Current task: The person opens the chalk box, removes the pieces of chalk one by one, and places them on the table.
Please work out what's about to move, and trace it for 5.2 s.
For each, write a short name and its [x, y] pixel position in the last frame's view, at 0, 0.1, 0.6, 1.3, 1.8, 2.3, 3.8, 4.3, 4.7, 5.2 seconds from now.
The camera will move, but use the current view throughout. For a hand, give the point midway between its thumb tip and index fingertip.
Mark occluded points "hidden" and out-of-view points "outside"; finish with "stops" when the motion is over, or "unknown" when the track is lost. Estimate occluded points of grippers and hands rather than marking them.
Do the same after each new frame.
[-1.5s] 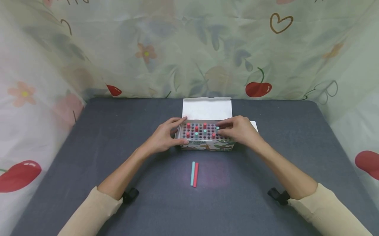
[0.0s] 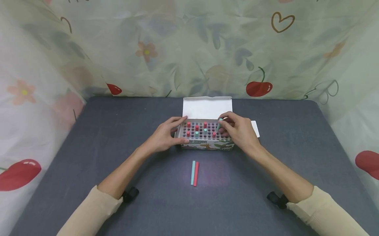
light blue chalk stick: [219, 125] [218, 125] [220, 124] [215, 139] [209, 154] [206, 163] [200, 174] stops
right hand: [217, 123] [217, 122] [221, 118] [216, 128] [209, 141] [206, 149] [201, 161] [202, 162] [205, 155] [212, 142]

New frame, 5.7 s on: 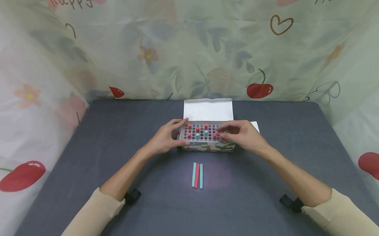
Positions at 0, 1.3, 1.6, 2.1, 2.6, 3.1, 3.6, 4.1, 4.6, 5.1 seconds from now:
red chalk stick: [214, 136] [215, 136] [215, 135] [214, 134] [215, 133] [218, 129] [217, 134] [214, 149] [210, 161] [207, 169]
right hand: [218, 134] [213, 137] [212, 137] [212, 133] [213, 131] [217, 125] [216, 129] [213, 139] [209, 148] [206, 157]

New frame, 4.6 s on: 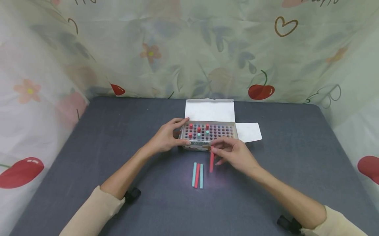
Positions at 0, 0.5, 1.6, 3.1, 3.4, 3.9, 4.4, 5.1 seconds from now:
red chalk stick: [212, 161] [208, 169] [206, 176] stops
right hand: [211, 148] [207, 157] [206, 163] [211, 141] [212, 134] [210, 130] [209, 132] [206, 134]

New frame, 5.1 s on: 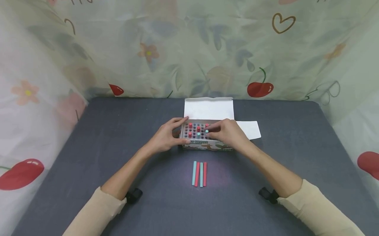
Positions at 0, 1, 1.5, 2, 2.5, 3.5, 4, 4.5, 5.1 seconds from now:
light blue chalk stick: [207, 132] [208, 129] [210, 127] [213, 132] [214, 142] [212, 164] [211, 173] stops
right hand: [205, 133] [207, 128] [210, 123] [214, 124] [214, 134] [211, 152] [210, 161] stops

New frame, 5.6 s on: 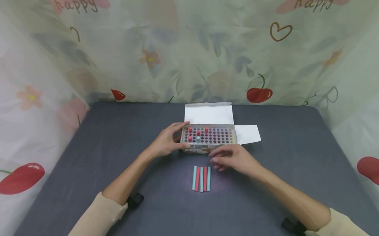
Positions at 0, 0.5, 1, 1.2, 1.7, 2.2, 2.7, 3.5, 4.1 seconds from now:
right hand: [211, 157] [214, 146] [214, 134] [214, 130] [211, 127] [207, 128] stops

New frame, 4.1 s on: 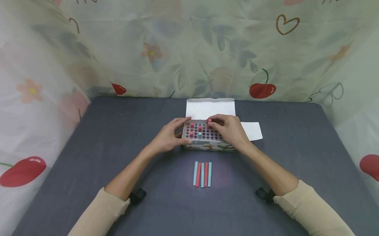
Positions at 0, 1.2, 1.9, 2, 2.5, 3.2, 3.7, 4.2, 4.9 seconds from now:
red chalk stick: [210, 123] [217, 126] [221, 136] [221, 139] [222, 149] [219, 161] [216, 170] [215, 175] [214, 175]
right hand: [207, 123] [217, 120] [221, 129] [221, 131] [222, 140] [217, 150] [215, 158] [215, 162] [215, 162]

